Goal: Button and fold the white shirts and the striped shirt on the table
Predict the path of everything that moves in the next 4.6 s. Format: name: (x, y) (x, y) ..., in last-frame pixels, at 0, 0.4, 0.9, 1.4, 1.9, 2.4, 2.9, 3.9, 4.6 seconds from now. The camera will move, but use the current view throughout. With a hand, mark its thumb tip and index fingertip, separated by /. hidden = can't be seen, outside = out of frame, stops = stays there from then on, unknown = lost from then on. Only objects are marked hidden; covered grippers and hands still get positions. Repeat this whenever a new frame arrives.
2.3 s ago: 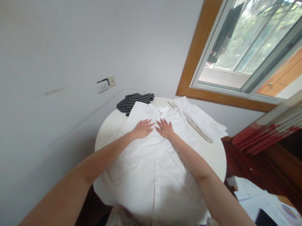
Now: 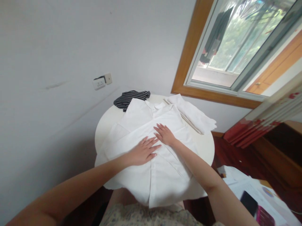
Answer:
white button-up shirt: (153, 144) (154, 143) (153, 139) (151, 139) (151, 138) (152, 145) (151, 145) (153, 144) (154, 151)
left hand: (156, 155)/(161, 146) (155, 155)/(161, 146) (155, 155)/(161, 145) (154, 156)/(161, 145) (155, 156)/(161, 145) (151, 145)/(155, 139) (131, 126)/(129, 120) (152, 136)/(153, 129) (119, 169)/(127, 162)
right hand: (156, 134)/(155, 127) (171, 120)/(172, 116) (172, 118)/(173, 113) (171, 113)/(173, 108) (168, 114)/(169, 108) (144, 130)/(144, 123) (146, 128)/(146, 122) (155, 135)/(158, 128) (185, 161)/(180, 154)

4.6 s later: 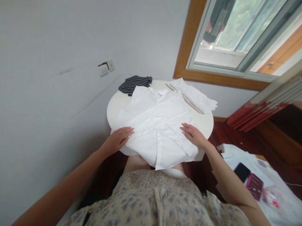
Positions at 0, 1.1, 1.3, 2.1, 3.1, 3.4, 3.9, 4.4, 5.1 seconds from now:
white button-up shirt: (157, 126) (157, 120) (159, 111) (158, 110) (156, 104) stops
left hand: (129, 137)/(135, 133) (113, 134)/(120, 131) unknown
right hand: (184, 133)/(180, 128) (204, 140)/(198, 138) (201, 114)/(197, 115) (189, 105)/(190, 107) (184, 94)/(185, 94) (181, 92)/(183, 88) (159, 104)/(161, 100) (157, 108)/(156, 104) (158, 110)/(158, 105)

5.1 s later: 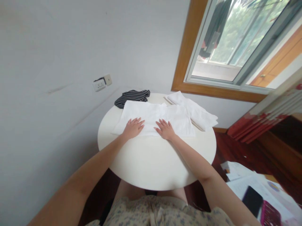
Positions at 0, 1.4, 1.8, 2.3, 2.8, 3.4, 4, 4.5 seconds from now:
white button-up shirt: (154, 120) (154, 122) (154, 122) (154, 125) (155, 138) (154, 143) (153, 133) (153, 135)
left hand: (143, 126)/(145, 121) (154, 115)/(154, 112) (151, 113)/(150, 109) (150, 116)/(147, 111) (150, 128)/(148, 122) (126, 117)/(121, 119) (121, 112)/(118, 111) (151, 123)/(151, 118)
right hand: (156, 128)/(157, 122) (155, 117)/(154, 113) (162, 112)/(165, 109) (164, 115)/(168, 112) (167, 126)/(172, 122) (189, 125)/(193, 124) (187, 116)/(188, 115) (159, 122)/(161, 117)

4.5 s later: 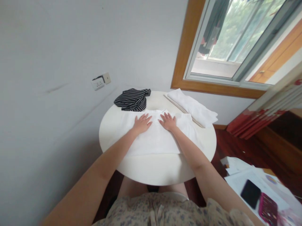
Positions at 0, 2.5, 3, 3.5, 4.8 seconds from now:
white button-up shirt: (154, 133) (194, 106) (196, 107) (196, 108) (192, 107)
left hand: (151, 121)/(151, 116) (180, 94)/(180, 87) (181, 110)/(186, 106) (181, 119)/(188, 114) (137, 96)/(137, 97)
right hand: (160, 120)/(162, 115) (210, 113)/(210, 114) (209, 115)/(212, 113) (206, 122)/(217, 118) (168, 126)/(165, 123)

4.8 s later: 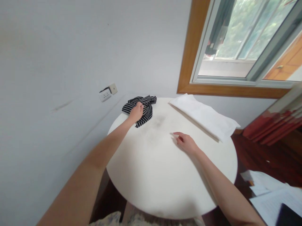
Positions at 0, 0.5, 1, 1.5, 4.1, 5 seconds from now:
black and white striped shirt: (142, 108) (166, 142) (169, 152) (166, 147) (158, 145) (165, 155)
left hand: (142, 106)/(142, 106) (192, 177)/(187, 174) (167, 135)/(169, 127) (130, 120)/(133, 117) (128, 114)/(133, 113) (162, 139)/(162, 133)
right hand: (177, 138)/(174, 134) (184, 130)/(181, 129) (184, 132)/(182, 130) (192, 128)/(190, 123) (176, 116)/(174, 118) (187, 119)/(188, 119)

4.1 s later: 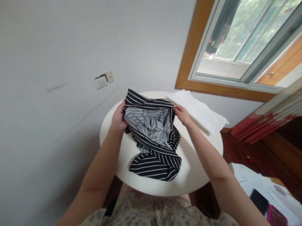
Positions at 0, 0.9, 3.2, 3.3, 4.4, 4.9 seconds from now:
black and white striped shirt: (153, 135) (159, 146) (156, 113) (160, 124) (155, 149) (156, 151)
left hand: (125, 102)/(130, 102) (158, 128)/(158, 123) outside (157, 6)/outside (158, 124)/(159, 120) (166, 126)/(164, 132)
right hand: (172, 108)/(170, 110) (182, 110)/(183, 111) outside (214, 13)/outside (169, 121)/(173, 122) (161, 114)/(159, 116)

